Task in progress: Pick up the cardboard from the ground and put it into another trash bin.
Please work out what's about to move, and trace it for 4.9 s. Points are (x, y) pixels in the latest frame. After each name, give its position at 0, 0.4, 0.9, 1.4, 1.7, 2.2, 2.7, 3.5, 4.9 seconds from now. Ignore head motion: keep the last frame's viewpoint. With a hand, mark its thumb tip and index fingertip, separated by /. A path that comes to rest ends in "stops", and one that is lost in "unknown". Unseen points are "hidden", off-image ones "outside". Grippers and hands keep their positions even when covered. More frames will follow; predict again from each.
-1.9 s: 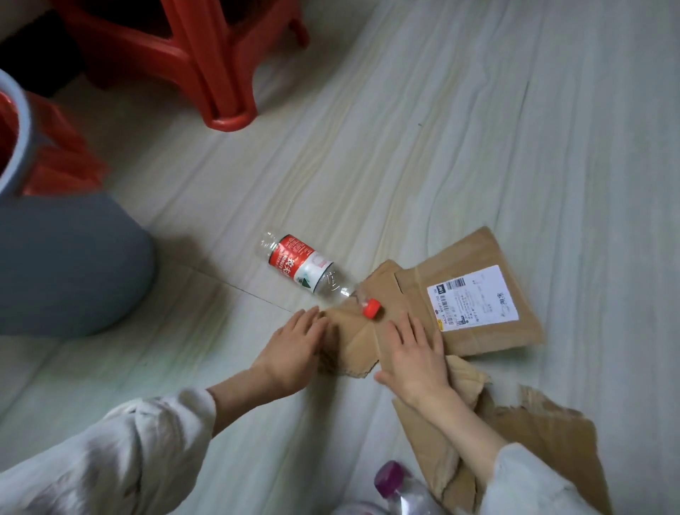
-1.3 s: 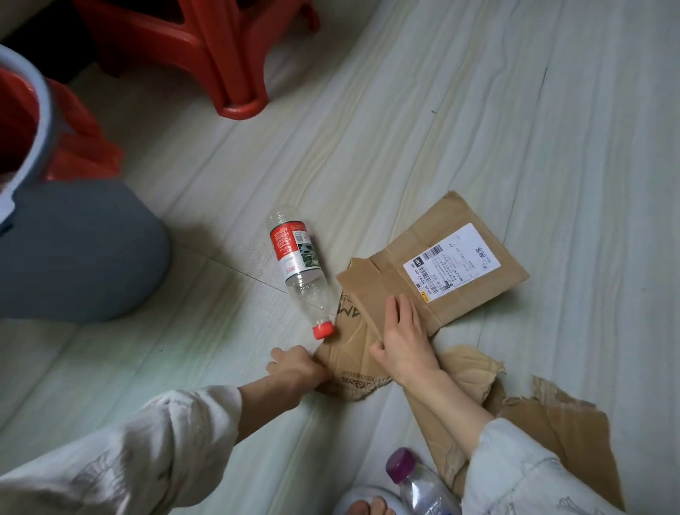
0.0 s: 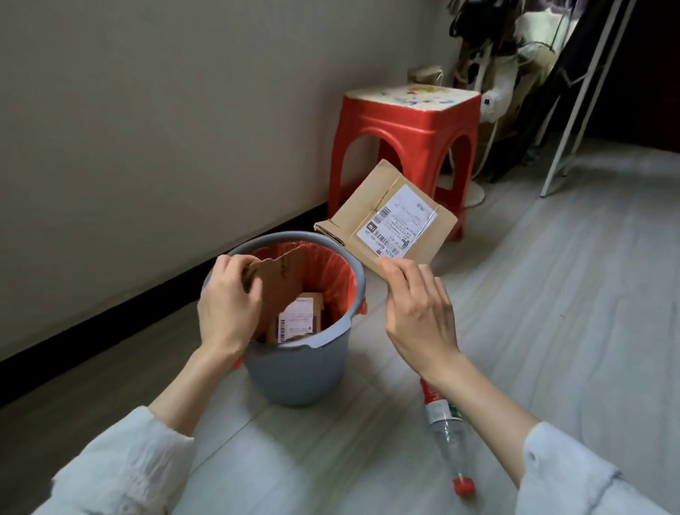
flattened cardboard box with shipping label: (389, 221) (384, 226) (282, 242) (273, 256) (275, 286) (303, 317) (301, 323) hidden hidden
torn cardboard scrap with black lettering: (276, 285) (290, 311) (250, 304) (250, 304) (250, 304) (250, 304) hidden hidden hidden
left hand: (255, 272)/(257, 262) (282, 282)/(288, 265) (265, 244)/(255, 213) (253, 256)/(238, 260) (265, 270)/(261, 241) (284, 309)/(290, 295) (288, 312)/(286, 283) outside outside/(498, 494)
right hand: (395, 288)/(382, 263) (395, 287)/(382, 261) (331, 264)/(314, 243) (320, 280)/(307, 265) (326, 288)/(328, 268) (344, 297)/(353, 262) (343, 296)/(344, 269) outside outside

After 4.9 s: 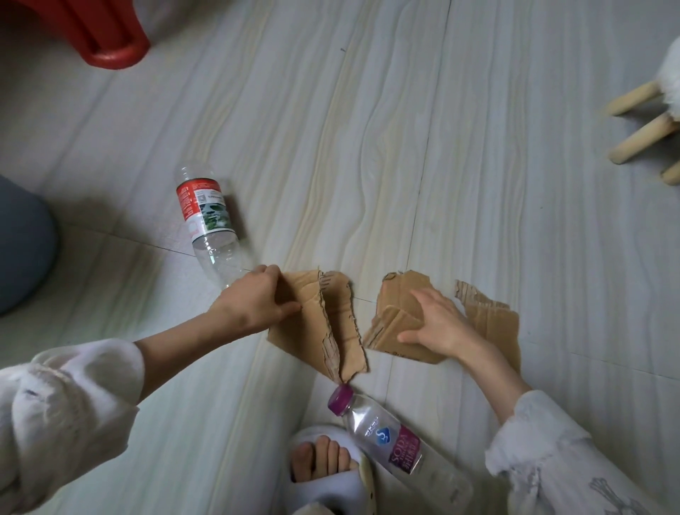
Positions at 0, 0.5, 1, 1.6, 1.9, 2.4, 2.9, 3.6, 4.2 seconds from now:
large folded torn cardboard piece: (317, 322) (320, 338) (303, 341) (161, 204) hidden outside outside outside hidden
small folded torn cardboard piece: (404, 316) (405, 313) (395, 315) (283, 133) outside hidden outside outside outside
left hand: (298, 302)/(280, 281) (308, 313)/(353, 274) (276, 321)/(293, 288) (101, 204)/(108, 168) unknown
right hand: (395, 333)/(412, 280) (394, 327)/(432, 266) (391, 322)/(404, 287) (296, 155)/(300, 144) outside unknown

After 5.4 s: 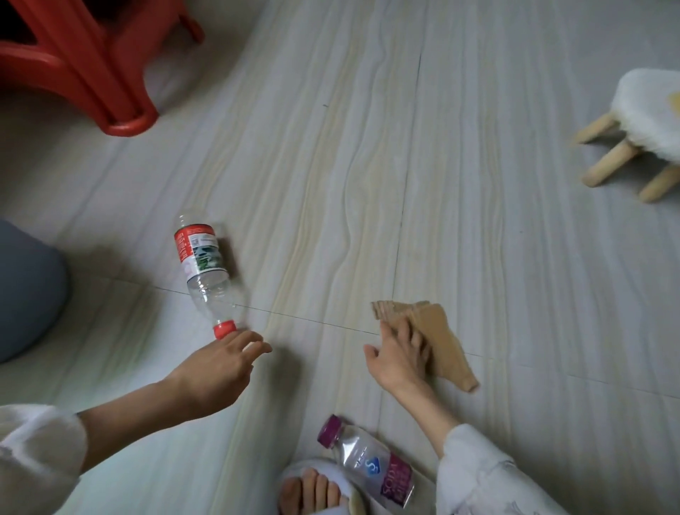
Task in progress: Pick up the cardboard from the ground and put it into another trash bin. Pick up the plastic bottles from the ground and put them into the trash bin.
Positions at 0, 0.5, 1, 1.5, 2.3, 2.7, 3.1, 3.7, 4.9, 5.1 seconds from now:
flat torn cardboard piece: (433, 338) (354, 323) (128, 200) outside outside outside stops
plastic bottle with red cap and label: (205, 271) (205, 271) (205, 271) (205, 271) (205, 271) (205, 271) (205, 271) (205, 271) outside hidden
left hand: (234, 387)/(260, 358) (223, 346)/(235, 327) (50, 249)/(73, 224) outside outside outside (168, 354)/(189, 317) (210, 350)/(247, 331) outside unknown
right hand: (368, 342)/(382, 316) (357, 337)/(382, 306) (176, 182)/(169, 181) outside outside outside (281, 349)/(282, 335) (325, 442)/(326, 409) outside outside

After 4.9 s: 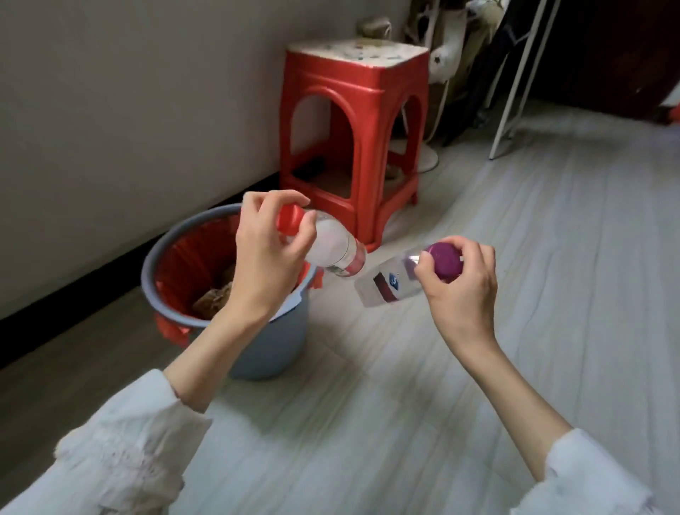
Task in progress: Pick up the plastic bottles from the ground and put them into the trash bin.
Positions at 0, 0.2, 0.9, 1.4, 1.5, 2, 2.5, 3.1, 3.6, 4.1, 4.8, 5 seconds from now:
plastic bottle with red cap and label: (327, 240) (233, 175) (185, 235) (198, 243) (205, 241) (232, 222) (218, 269) (224, 289) (228, 302) (222, 320) (73, 283) (73, 283)
plastic bottle with purple cap and label: (402, 276) (315, 188) (190, 234) (233, 259) (238, 247) stops
gray trash bin with red liner: (234, 295) (234, 295) (234, 295) (234, 295) (234, 295) (234, 295) (234, 295) (234, 295) (234, 295) (234, 295) (231, 304) (209, 299)
left hand: (306, 215)/(304, 203) (175, 151)/(171, 143) (143, 195)/(127, 180) (156, 197)/(142, 184) (160, 189)/(149, 178) (188, 170)/(178, 163) (166, 178)/(169, 177) (205, 210)/(197, 200) (227, 261)/(210, 211) (231, 283)/(212, 240) (208, 298)/(202, 258) (170, 287)/(161, 250)
right hand: (423, 253)/(438, 242) (371, 207)/(391, 188) (243, 198)/(253, 190) (274, 248)/(275, 235) (276, 247)/(277, 224) (282, 243)/(285, 218) (285, 246)/(282, 224) (281, 248)/(280, 222) (271, 252)/(268, 222) (264, 253)/(258, 223) (295, 253)/(293, 226) (273, 252)/(270, 222)

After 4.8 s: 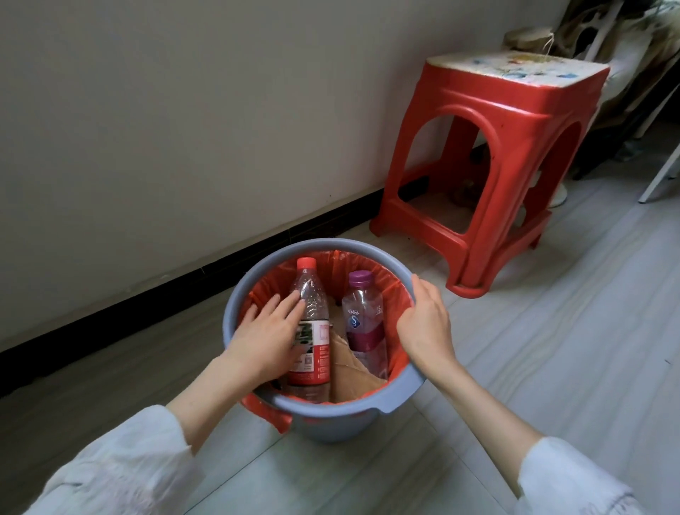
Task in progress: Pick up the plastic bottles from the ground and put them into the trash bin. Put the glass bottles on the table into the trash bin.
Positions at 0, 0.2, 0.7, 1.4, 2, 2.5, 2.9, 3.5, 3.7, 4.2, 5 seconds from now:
gray trash bin with red liner: (324, 342) (298, 332) (196, 299) (179, 265) stops
left hand: (307, 338)/(306, 289) (272, 319)/(269, 274) (156, 282)/(144, 261) outside unknown
right hand: (414, 306)/(414, 270) (388, 299)/(388, 261) (277, 252)/(279, 236) (60, 145)/(120, 124) unknown

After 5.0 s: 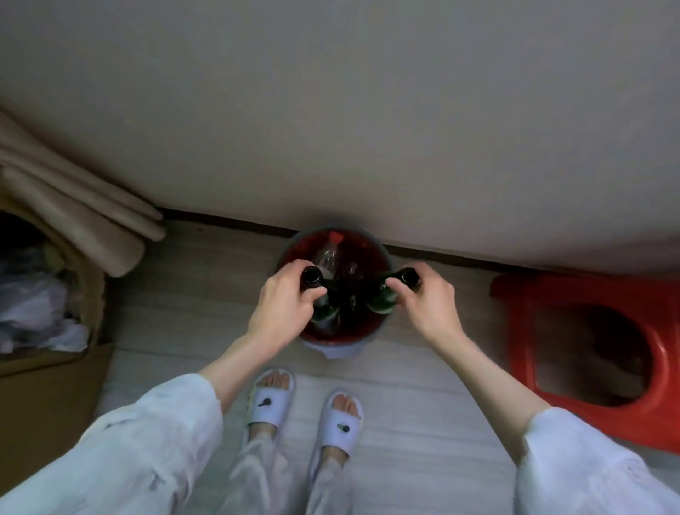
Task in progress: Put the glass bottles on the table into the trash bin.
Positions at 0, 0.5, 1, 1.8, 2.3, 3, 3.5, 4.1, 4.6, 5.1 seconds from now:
green glass bottle: (322, 303) (330, 290) (327, 297) hidden hidden hidden hidden hidden hidden hidden
green glass bottle: (387, 292) (370, 282) (368, 262) stops
large plastic bottle with blue cap and handle: hidden hidden hidden hidden hidden hidden hidden hidden outside (350, 300)
left hand: (321, 287)/(316, 270) (336, 262)/(326, 249) (302, 306)/(303, 291) unknown
right hand: (390, 276)/(398, 273) (372, 258)/(381, 256) (367, 271)/(367, 267) unknown

